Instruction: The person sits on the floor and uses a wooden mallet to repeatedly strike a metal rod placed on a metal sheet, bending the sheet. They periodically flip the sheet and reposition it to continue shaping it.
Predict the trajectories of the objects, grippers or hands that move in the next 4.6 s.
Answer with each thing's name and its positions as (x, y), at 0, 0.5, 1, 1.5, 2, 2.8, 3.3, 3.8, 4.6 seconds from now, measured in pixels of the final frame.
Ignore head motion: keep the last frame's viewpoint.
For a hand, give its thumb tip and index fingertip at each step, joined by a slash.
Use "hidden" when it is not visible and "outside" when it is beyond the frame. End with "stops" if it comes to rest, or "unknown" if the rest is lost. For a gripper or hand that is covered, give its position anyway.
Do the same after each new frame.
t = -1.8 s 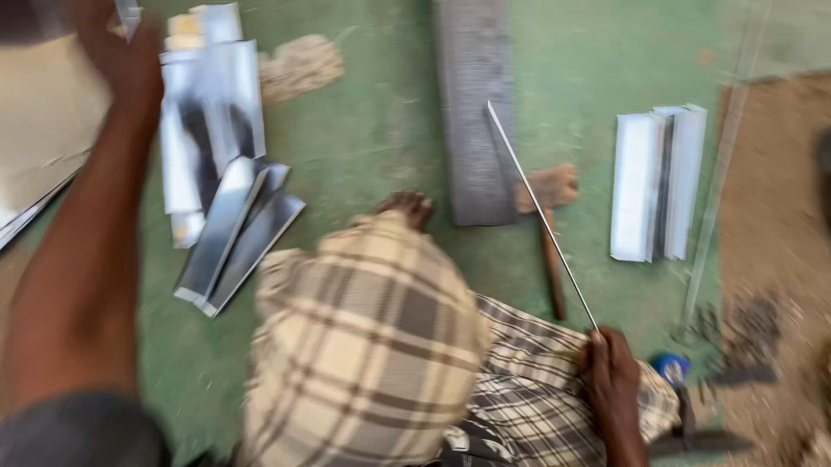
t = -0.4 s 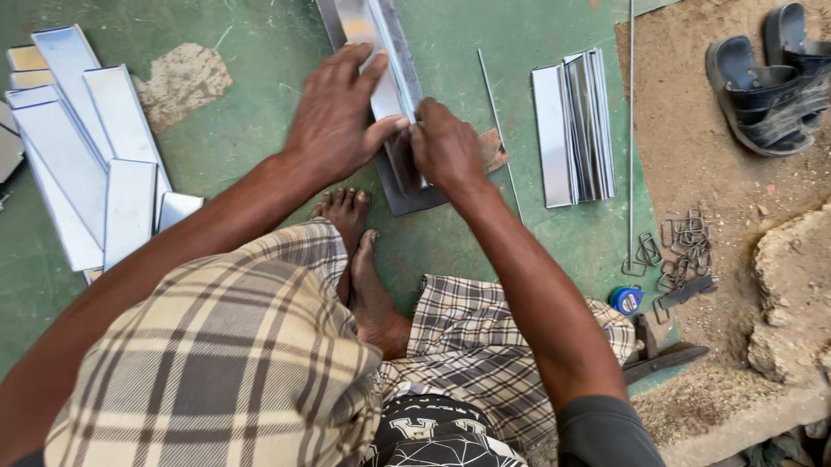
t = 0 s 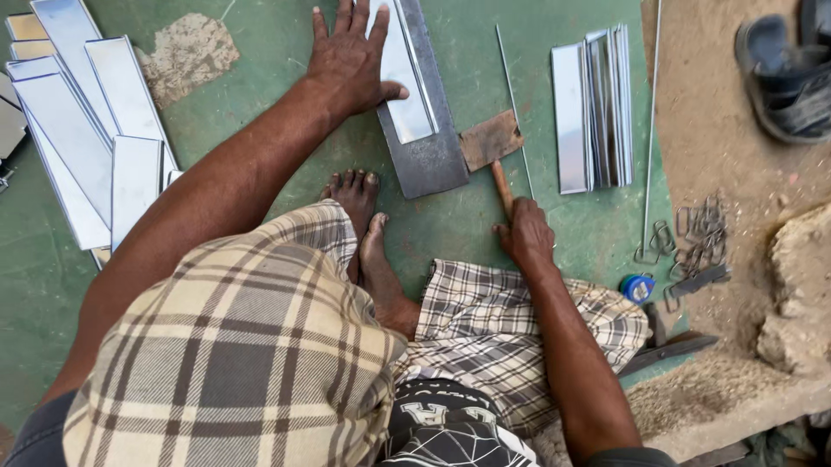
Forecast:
wooden mallet: (495, 156) (571, 153) (461, 59) (435, 16) outside (464, 83) stops
thin hooked metal rod: (515, 117) (515, 117) (515, 117) (515, 117) (515, 117) (511, 122) (433, 128) stops
shiny metal sheet strip: (403, 71) (407, 69) (410, 68) (412, 72) (409, 65) (400, 61) (403, 84) (411, 93) (417, 97)
left hand: (404, 98)/(380, 4) (404, 109)/(371, 3) (407, 113)/(373, 4) (411, 117)/(375, 7) (411, 118)/(376, 10) (401, 113)/(369, 3) (411, 141)/(382, 37) (413, 140)/(402, 45) (415, 138)/(403, 43)
right hand: (501, 210)/(517, 199) (514, 226)/(508, 201) (478, 167)/(481, 187) (461, 108)/(471, 129) (445, 34)/(454, 61) (515, 206)/(520, 209) (458, 218)/(461, 217) (456, 200)/(459, 211) (459, 205)/(456, 217)

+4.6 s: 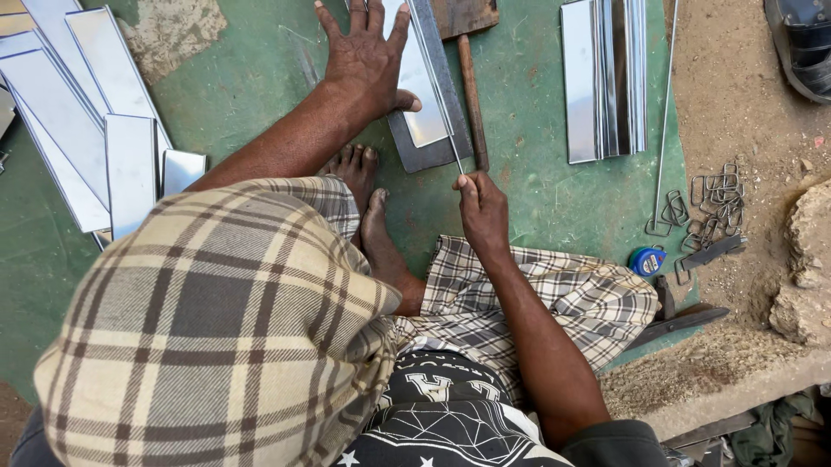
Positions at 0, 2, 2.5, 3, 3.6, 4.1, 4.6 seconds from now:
wooden mallet: (465, 49) (465, 49) (465, 49) (466, 57) (650, 138) (514, 113) (470, 53)
shiny metal sheet strip: (418, 65) (405, 58) (425, 83) (422, 77) (424, 75) (424, 76) (418, 66)
left hand: (417, 110)/(401, 5) (409, 104)/(385, 5) (424, 135)/(403, 32) (421, 126)/(409, 10) (418, 125)/(408, 7) (421, 125)/(410, 13) (429, 126)/(389, 2)
right hand: (463, 179)/(460, 192) (465, 194)/(479, 176) (454, 177)/(462, 149) (474, 135)/(494, 111) (536, 237)/(518, 239) (511, 220)/(506, 236) (497, 174)/(497, 187)

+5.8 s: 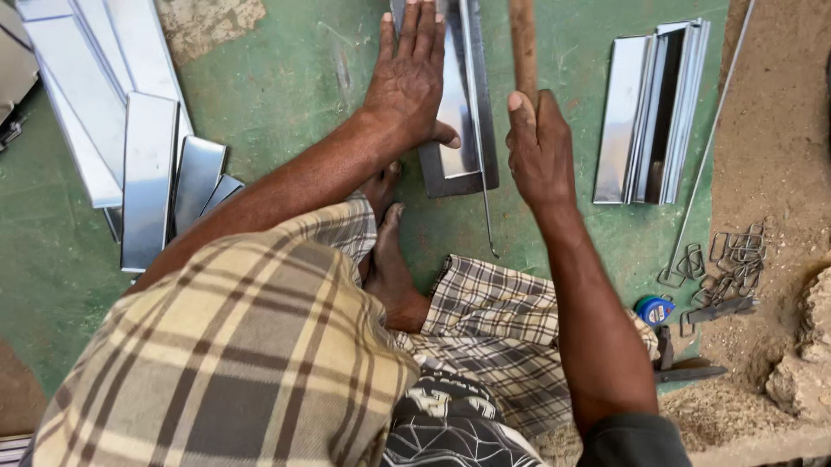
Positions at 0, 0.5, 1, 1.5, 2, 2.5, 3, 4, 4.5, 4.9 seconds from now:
wooden mallet: (523, 49) (517, 46) (569, 72) (532, 167) (532, 187) (536, 185) (601, 183) (679, 92) outside outside
thin hooked metal rod: (476, 136) (476, 136) (476, 136) (476, 136) (475, 144) (492, 124) (488, 116) (491, 108) (489, 97) (487, 100)
shiny metal sheet strip: (456, 80) (452, 75) (450, 75) (450, 71) (439, 104) (474, 23) (472, 11) (478, 18) (482, 35) (480, 33)
left hand: (454, 145)/(433, 15) (451, 144)/(430, 14) (450, 141)/(427, 6) (447, 138)/(425, 4) (457, 103)/(472, 74) (489, 112)/(496, 108) (472, 92)/(488, 96) (479, 102)/(501, 95) (482, 136)/(499, 129) (481, 134)/(499, 124)
right hand: (518, 98)/(519, 119) (514, 89)/(519, 108) (521, 177)/(523, 187) (516, 264)/(514, 278) (517, 265)/(508, 282) (521, 257)/(507, 274) (567, 277)/(544, 289) (610, 235)/(578, 247) (558, 93)/(547, 124) (570, 93)/(557, 118)

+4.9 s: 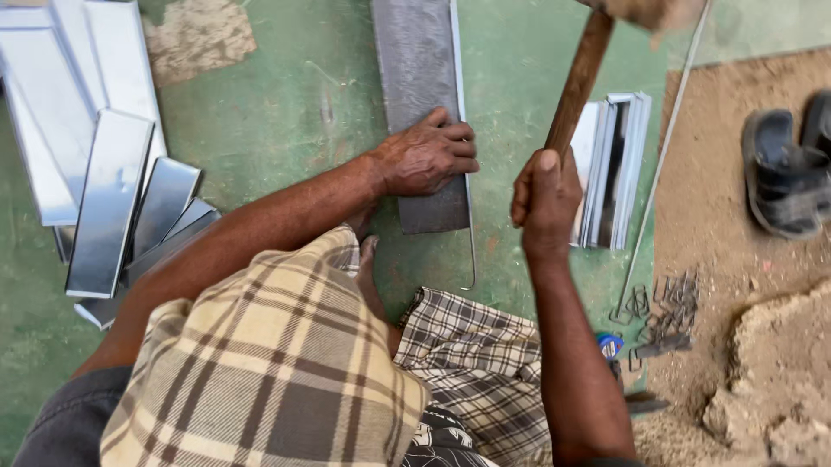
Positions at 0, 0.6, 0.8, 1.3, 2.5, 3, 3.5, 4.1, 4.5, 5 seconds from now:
wooden mallet: (597, 39) (635, 88) (500, 84) (760, 197) (554, 269) (540, 176) (508, 171) (463, 81) (523, 73) (710, 187)
thin hooked metal rod: (464, 145) (464, 146) (464, 134) (465, 144) hidden (464, 160) (426, 155) stops
shiny metal sheet strip: (458, 84) (458, 85) (454, 56) (460, 86) hidden (459, 109) (440, 112) (441, 105) stops
left hand: (455, 175)/(473, 167) (458, 170)/(474, 162) (456, 169)/(472, 160) (442, 47)/(455, 49) unknown
right hand: (538, 147)/(526, 167) (534, 196)/(519, 212) (522, 186)/(514, 208) (593, 280)/(565, 265) (523, 340)/(505, 343) (485, 264)/(495, 269) (460, 261)/(467, 260) (467, 146)/(463, 167) (490, 205)/(479, 217) (549, 294)/(525, 271)

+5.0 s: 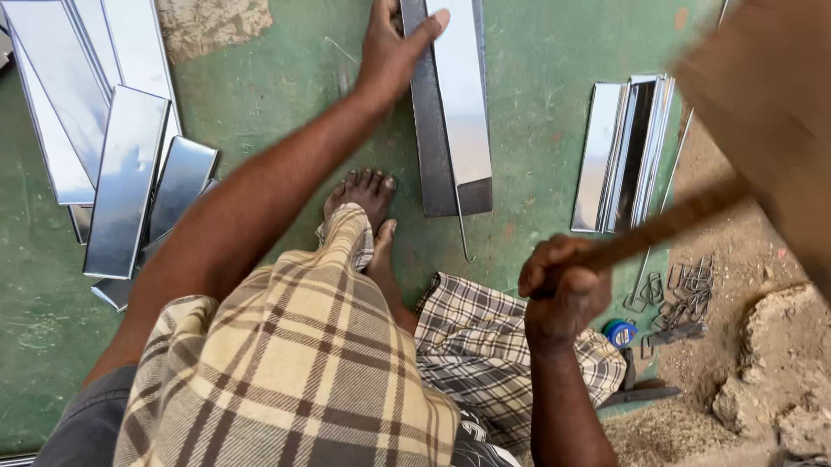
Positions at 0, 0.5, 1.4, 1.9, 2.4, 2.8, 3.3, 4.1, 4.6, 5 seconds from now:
wooden mallet: (753, 169) (564, 193) (531, 193) (531, 193) (531, 193) (531, 193) (531, 193) (603, 164) (576, 161) (579, 113)
thin hooked metal rod: (447, 136) (446, 140) (446, 138) (433, 186) (548, 188) stops
shiny metal sheet strip: (597, 156) (597, 156) (597, 156) (597, 156) (597, 156) (607, 151) (461, 94) stops
left hand: (449, 32)/(416, 13) (445, 26)/(425, 14) (436, 46)/(388, 3) outside (356, 213)/(349, 164) (311, 172)/(303, 119) (454, 125)/(451, 27) (439, 95)/(409, 61) (441, 99)/(410, 69) (442, 103)/(418, 62)
right hand: (576, 279)/(548, 257) (515, 279)/(500, 283) (478, 243)/(479, 231) (506, 299)/(502, 288) (557, 239)/(564, 241) (606, 188)/(618, 177) (476, 128)/(485, 98) (544, 274)/(528, 270) (527, 261)/(519, 264) (526, 208)/(520, 218)

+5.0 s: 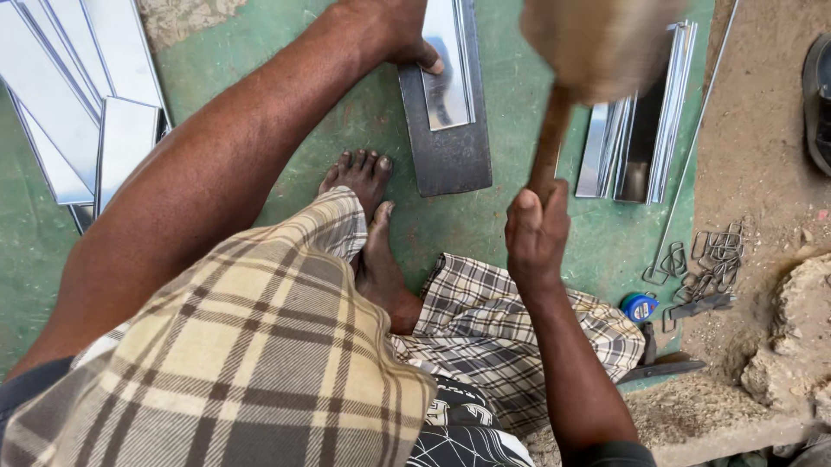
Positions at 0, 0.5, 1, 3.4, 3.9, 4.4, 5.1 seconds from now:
wooden mallet: (578, 71) (551, 30) outside (752, 193) (498, 155) (602, 114) (539, 7)
shiny metal sheet strip: (447, 54) (446, 48) (445, 50) (448, 78) (449, 77) (449, 76) (447, 65)
left hand: (437, 73)/(408, 29) (439, 76)/(403, 34) (441, 77)/(403, 20) (439, 110)/outside unknown
right hand: (527, 181)/(523, 192) (528, 95)/(522, 118) (524, 24)/(524, 52) (622, 259)/(588, 240) (518, 262)/(507, 272) (528, 214)/(520, 222) (534, 100)/(519, 129)

